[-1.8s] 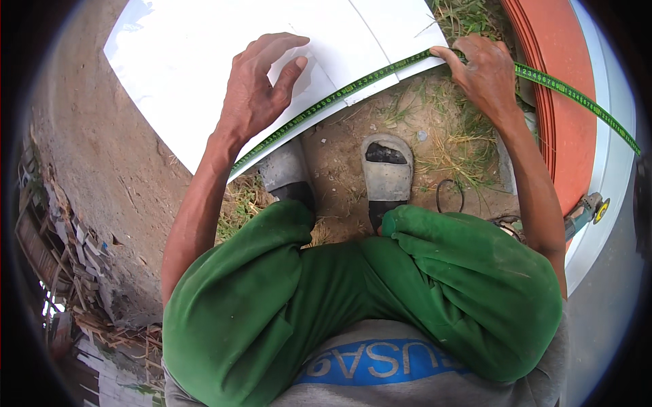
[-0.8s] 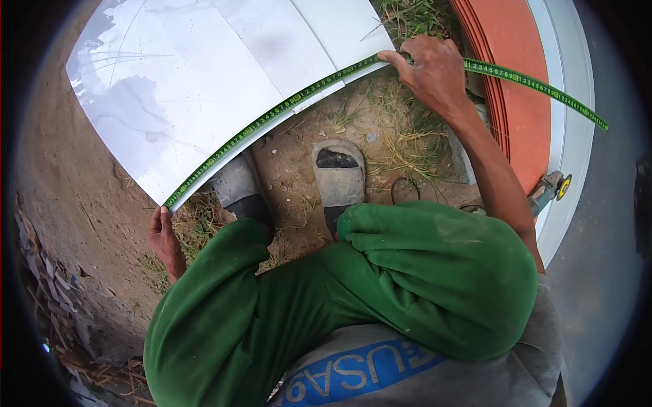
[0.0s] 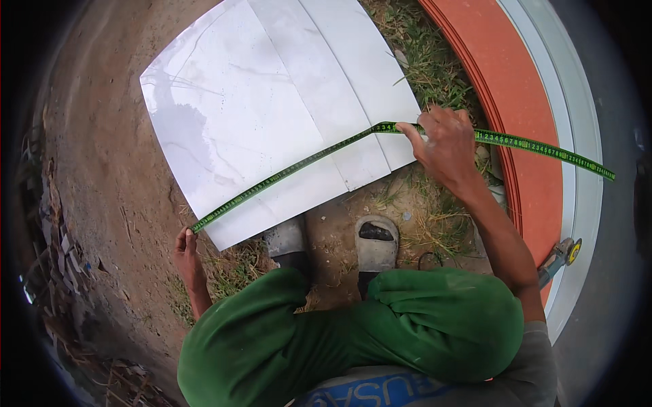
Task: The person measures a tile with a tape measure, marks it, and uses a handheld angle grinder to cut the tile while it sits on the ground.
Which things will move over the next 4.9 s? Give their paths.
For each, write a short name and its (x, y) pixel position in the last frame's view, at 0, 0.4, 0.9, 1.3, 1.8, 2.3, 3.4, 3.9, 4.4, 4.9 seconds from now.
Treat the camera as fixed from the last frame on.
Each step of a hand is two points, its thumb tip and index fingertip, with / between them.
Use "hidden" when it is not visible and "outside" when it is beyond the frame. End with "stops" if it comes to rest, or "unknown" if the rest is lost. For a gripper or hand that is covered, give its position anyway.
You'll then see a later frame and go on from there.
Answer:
green measuring tape: (385, 127) outside outside outside outside outside outside outside outside outside
left hand: (188, 230)/(189, 224) (135, 114)/(137, 113) (140, 86)/(142, 87) (147, 81)/(149, 79) (146, 83)/(147, 83) (144, 87)/(146, 87) (144, 88)/(147, 92) (142, 89)/(146, 92) (139, 92)/(142, 93) (130, 80)/(140, 77)
right hand: (402, 123)/(424, 124) outside outside outside outside outside outside outside outside outside

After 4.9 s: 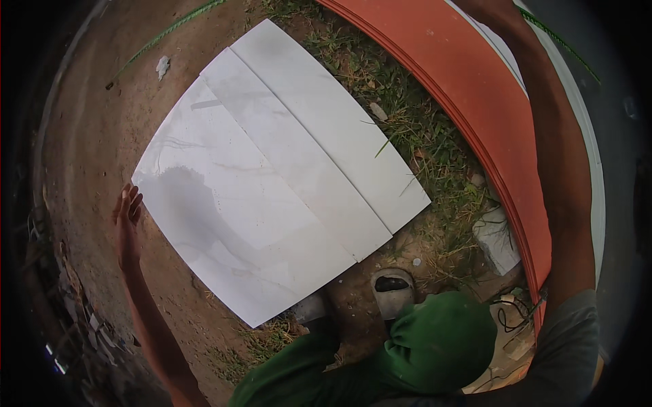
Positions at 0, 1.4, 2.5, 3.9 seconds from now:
green measuring tape: (204, 9) hidden (533, 77) (533, 77)
teal angle grinder: hidden (575, 286) (581, 252) (492, 247)
left hand: (121, 196)/(129, 187) (282, 350)/(315, 331) (529, 260)/(519, 237) (460, 200)/(476, 200)
right hand: outside (485, 340)/(441, 316) (558, 242)/(548, 231) (456, 251)/(456, 238)

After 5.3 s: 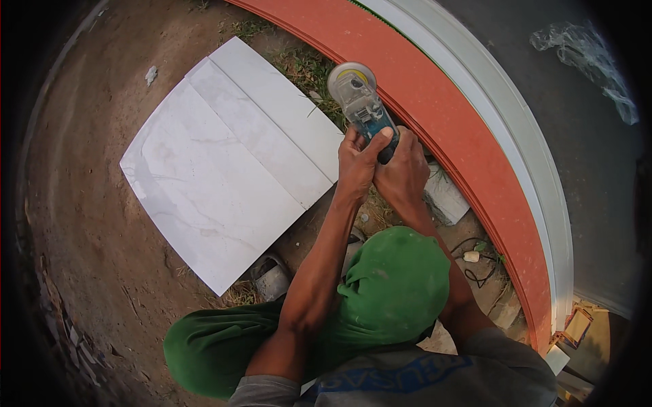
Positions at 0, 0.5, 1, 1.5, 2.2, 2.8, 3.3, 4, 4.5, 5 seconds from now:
teal angle grinder: (371, 120) (371, 109) (378, 123) (358, 132) (358, 120) (295, 73) (246, 55) (236, 59) stops
left hand: (389, 134)/(380, 122) (369, 129)/(354, 124) (292, 147)/(269, 122) (364, 132)/(366, 142) (264, 149)/(228, 105) (264, 153)/(231, 106) stops
right hand: (373, 154)/(400, 131) (371, 140)/(387, 131) (370, 144)/(372, 142) (355, 157)/(351, 151) (358, 147)/(362, 140) (304, 99)/(311, 96) (250, 68)/(258, 67) (235, 67)/(241, 64) stops

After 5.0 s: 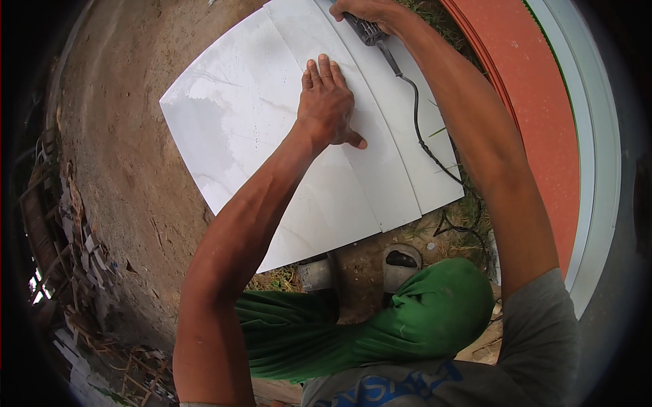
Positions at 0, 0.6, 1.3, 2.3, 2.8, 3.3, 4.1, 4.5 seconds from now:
teal angle grinder: (348, 10) (378, 38) (420, 127) (453, 233) (474, 252) (503, 247) (512, 246) (494, 184)
narrow white tile strip: (350, 112) (350, 112) (350, 112) (350, 112) (346, 119) (299, 130) (260, 143) (249, 163)
left hand: (355, 144)/(330, 65) (354, 141)/(328, 62) (349, 135)/(324, 60) (353, 132)/(318, 52) (370, 91)/(322, 56) (315, 105)/(265, 102) (276, 124)/(231, 119) (371, 183)/(340, 148)
right hand: (338, 12)/(349, 8) (371, 64)/(383, 63) (415, 162)/(425, 153) (446, 265)/(454, 247) (462, 279)/(468, 263) (482, 268)/(489, 257) (487, 263)/(496, 255) (469, 216)/(479, 200)

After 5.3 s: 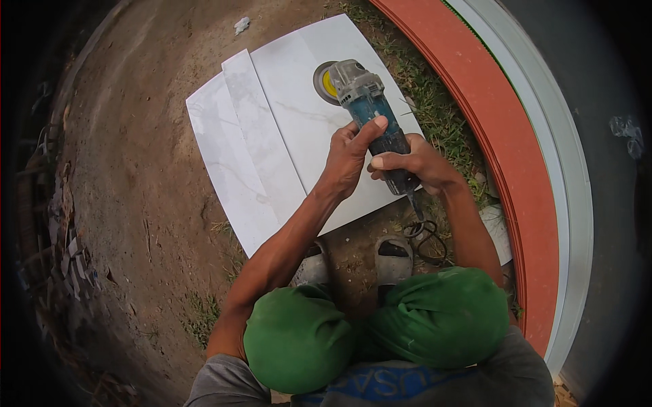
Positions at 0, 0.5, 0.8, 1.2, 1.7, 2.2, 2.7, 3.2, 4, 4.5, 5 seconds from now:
teal angle grinder: (371, 114) (364, 108) (359, 114) (334, 95) (304, 51) (304, 41) (307, 42) (307, 41) (307, 41) (307, 40) (310, 46)
left hand: (376, 120)/(385, 131) (340, 100)/(376, 113) (333, 103)/(368, 112) (321, 90)/(350, 96) (304, 52)/(317, 58) (304, 45)/(312, 49) stops
right hand: (376, 161)/(378, 152) (361, 147)/(354, 144) (353, 150)/(354, 145) (335, 129)/(343, 125) (305, 73)/(315, 75) (303, 62)/(314, 62) (303, 60)/(314, 61) (301, 60)/(313, 60) (301, 60)/(313, 59) (301, 59)/(313, 58) (306, 64)/(317, 64)

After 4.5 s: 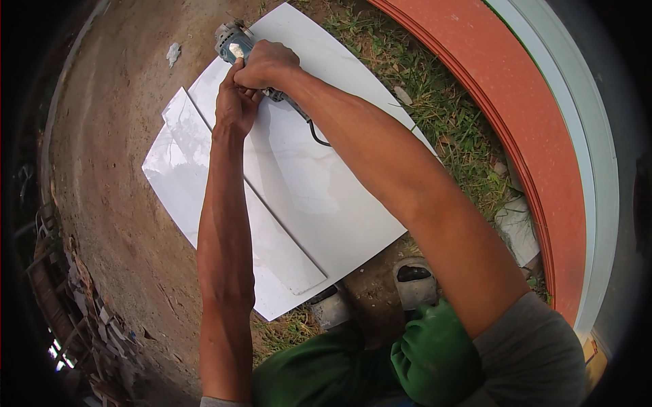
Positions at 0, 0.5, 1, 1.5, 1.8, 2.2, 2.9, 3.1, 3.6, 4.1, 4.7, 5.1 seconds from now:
teal angle grinder: (241, 51) (248, 57) (251, 60) (256, 64) (259, 67) (262, 72) (257, 68) (259, 68) (263, 74) (261, 74) (262, 76) (269, 82)
left hand: (240, 60)/(253, 61) (246, 67)/(260, 67) (250, 71)/(265, 71) (256, 76)/(272, 78) (258, 81)/(275, 81) (263, 85)/(279, 88) (257, 82)/(272, 79) (257, 84)/(273, 80) (262, 89)/(278, 89) (260, 87)/(276, 86) (261, 91)/(277, 88) (267, 94)/(284, 99)
right hand: (243, 79)/(259, 69) (251, 85)/(267, 76) (256, 92)/(272, 80) (263, 98)/(280, 90) (266, 103)/(282, 92) (271, 108)/(287, 100) (265, 106)/(279, 99) (266, 107)/(280, 100) (270, 112)/(285, 104) (268, 111)/(283, 102) (269, 115)/(285, 106) (276, 120)/(291, 113)

